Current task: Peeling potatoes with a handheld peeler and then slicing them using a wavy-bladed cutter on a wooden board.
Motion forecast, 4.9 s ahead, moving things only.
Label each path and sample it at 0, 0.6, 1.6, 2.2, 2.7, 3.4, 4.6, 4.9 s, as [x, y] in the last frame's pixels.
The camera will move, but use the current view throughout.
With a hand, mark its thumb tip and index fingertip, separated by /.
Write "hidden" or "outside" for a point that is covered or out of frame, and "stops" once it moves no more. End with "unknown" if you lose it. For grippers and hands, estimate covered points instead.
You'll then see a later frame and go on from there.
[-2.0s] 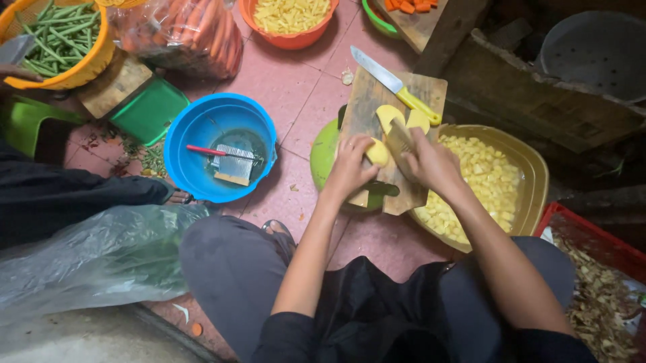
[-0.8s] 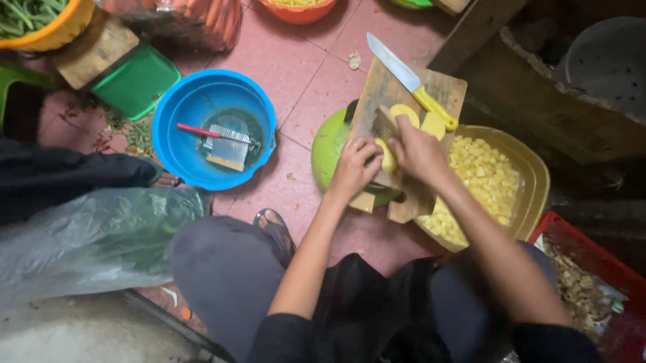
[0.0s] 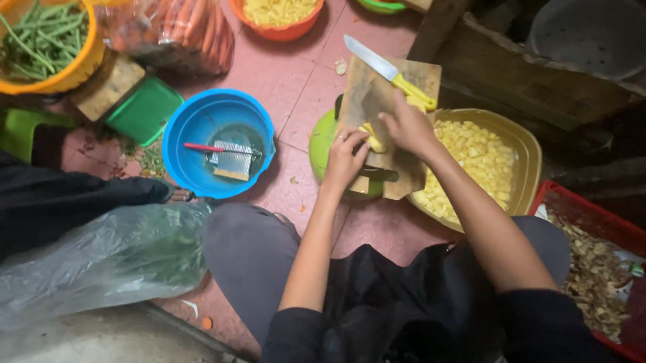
wavy-bladed cutter with wooden handle: [382, 111] [464, 125] [392, 121] [388, 125] [379, 120] [471, 111] [469, 115] [370, 134]
peeled potato slice: [372, 139] [369, 136] [383, 152] [379, 154] [377, 156] [397, 149] [397, 149] hidden
left hand: [368, 147]/[369, 138] [372, 152]/[366, 116] [381, 164]/[385, 148] [374, 165]/[378, 149] [376, 167]/[378, 149] [368, 149]/[371, 140] [346, 122]/[341, 109] [351, 142]/[350, 132]
right hand: [384, 118]/[392, 106] [459, 131]/[472, 115] [395, 138]/[402, 122] [392, 136]/[398, 121] [385, 135]/[390, 122] [471, 115]/[491, 91] [458, 115]/[479, 95] [375, 146]/[384, 134]

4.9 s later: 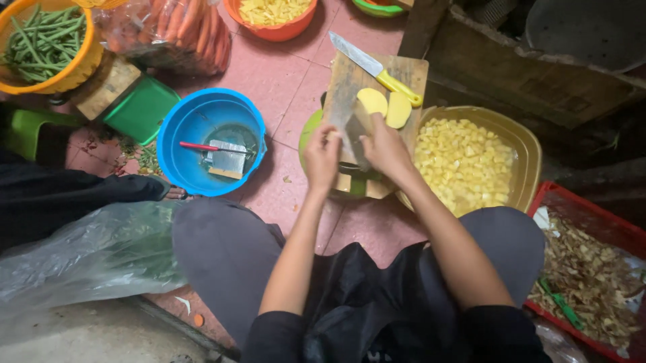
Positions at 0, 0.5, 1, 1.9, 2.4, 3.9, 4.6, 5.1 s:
wavy-bladed cutter with wooden handle: [357, 129] [366, 122] [355, 114] [574, 101] [583, 101] [362, 103] [359, 92] [359, 99]
peeled potato slice: [399, 109] [399, 109] [399, 109] [399, 109] [399, 109] [354, 120] [353, 116] [351, 116]
left hand: [339, 138]/[337, 128] [351, 141]/[349, 130] [354, 139]/[353, 135] [417, 148]/[391, 118] [499, 135]/[510, 115] [360, 135]/[359, 124] stops
right hand: [362, 141]/[371, 129] [369, 129]/[379, 110] [360, 128]/[365, 116] [578, 107]/[597, 88] [586, 106]/[604, 86] [367, 113]/[374, 104] [365, 105]/[371, 93] [364, 112]/[369, 103]

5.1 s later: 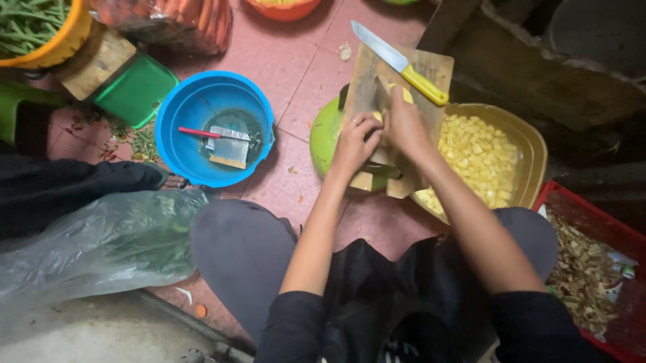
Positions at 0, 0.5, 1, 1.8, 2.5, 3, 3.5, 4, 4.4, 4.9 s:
wavy-bladed cutter with wooden handle: [383, 99] [478, 116] [403, 120] [389, 117] [384, 119] [418, 127] [574, 149] [423, 105] [414, 105] [418, 109]
peeled potato slice: [402, 95] [402, 95] [402, 95] [402, 95] [402, 95] [402, 95] [401, 109] [405, 132] stops
peeled potato slice: [376, 118] [386, 125] [383, 147] [384, 150] [379, 151] [400, 150] hidden hidden hidden hidden
left hand: [379, 135]/[382, 130] [394, 138]/[382, 113] [380, 164]/[381, 138] [383, 159]/[388, 140] [378, 159]/[381, 143] [397, 162]/[401, 138] [426, 129]/[405, 90] [401, 154]/[399, 121] stops
right hand: [387, 114]/[393, 104] [483, 117]/[494, 108] [408, 128]/[415, 112] [395, 130]/[402, 116] [388, 133]/[396, 120] [417, 142]/[429, 131] [578, 156]/[600, 146] [426, 112]/[437, 101] [418, 111]/[428, 100] [420, 119]/[431, 108]

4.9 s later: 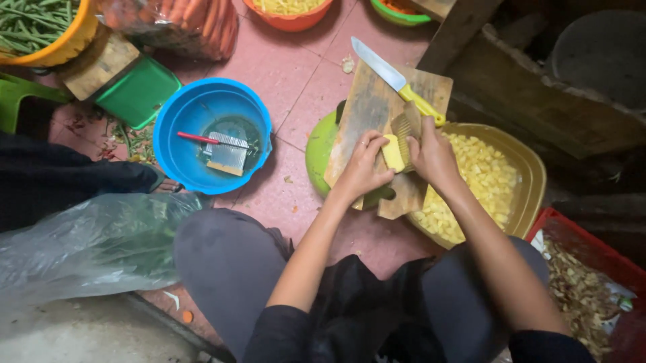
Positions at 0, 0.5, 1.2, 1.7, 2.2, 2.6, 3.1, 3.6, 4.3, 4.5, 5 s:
wavy-bladed cutter with wooden handle: [408, 129] [391, 122] [395, 130] [421, 121] [482, 104] [426, 125] [409, 131] [410, 129] [402, 135] [401, 132] [384, 128]
peeled potato slice: [393, 152] [389, 153] [386, 154] [391, 153] [403, 146] [392, 152] [389, 157] [387, 156] [385, 158] [383, 157] [379, 155]
left hand: [391, 177]/[388, 144] [388, 173]/[386, 144] [389, 172]/[385, 143] [385, 172]/[378, 147] [415, 154]/[402, 123] [389, 171]/[389, 138] [387, 176]/[385, 146] [387, 173]/[385, 144] [380, 174]/[380, 148] stops
right hand: [410, 139]/[421, 129] [395, 133]/[404, 122] [398, 134]/[408, 123] [419, 124]/[434, 112] [481, 107]/[501, 91] [427, 132]/[438, 113] [411, 140]/[420, 125] [411, 139]/[421, 127] [402, 142]/[414, 134] [400, 138]/[410, 127] [392, 147]/[398, 132]

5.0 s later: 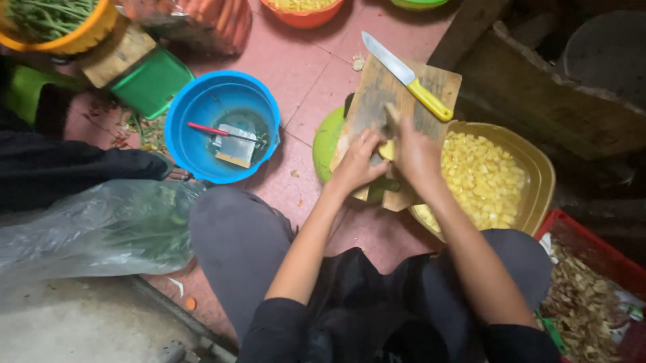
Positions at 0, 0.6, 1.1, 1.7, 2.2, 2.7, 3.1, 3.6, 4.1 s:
wavy-bladed cutter with wooden handle: [392, 123] [384, 121] [472, 124] [489, 124] [502, 127] [620, 149] outside outside outside
peeled potato slice: [387, 150] [382, 153] [409, 145] [409, 145] [409, 145] [415, 143] hidden hidden hidden
left hand: [386, 165]/[385, 143] [383, 164]/[384, 146] [386, 161]/[387, 150] [386, 156]/[375, 144] [374, 131]/[371, 129] [438, 158]/[424, 121] [465, 156]/[467, 133] [478, 182]/[518, 161] [406, 151]/[408, 141]
right hand: [399, 142]/[405, 128] [390, 142]/[394, 129] [469, 127]/[487, 115] [491, 127]/[505, 114] [505, 129]/[521, 115] [618, 154]/[645, 142] outside outside outside

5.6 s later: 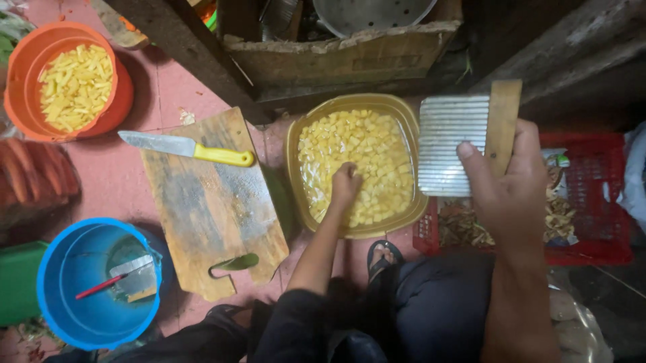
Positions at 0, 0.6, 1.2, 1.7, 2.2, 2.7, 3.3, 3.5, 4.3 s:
wavy-bladed cutter with wooden handle: [468, 139] [476, 125] [463, 121] [436, 118] [430, 120] [255, 215] [206, 221] [204, 210] [446, 102]
left hand: [357, 179]/[356, 166] [356, 170]/[356, 159] [358, 169]/[357, 153] [371, 161]/[372, 159] [365, 173]/[362, 159] [230, 234]/[226, 228] [231, 231]/[227, 227] [230, 229]/[228, 226] [353, 164]/[360, 151]
right hand: [469, 149]/[488, 131] [479, 130]/[495, 109] [468, 128]/[485, 107] [440, 122]/[454, 101] [433, 125]/[447, 109] [257, 224]/[257, 203] [215, 233]/[210, 212] [223, 226]/[216, 210] [447, 109]/[466, 75]

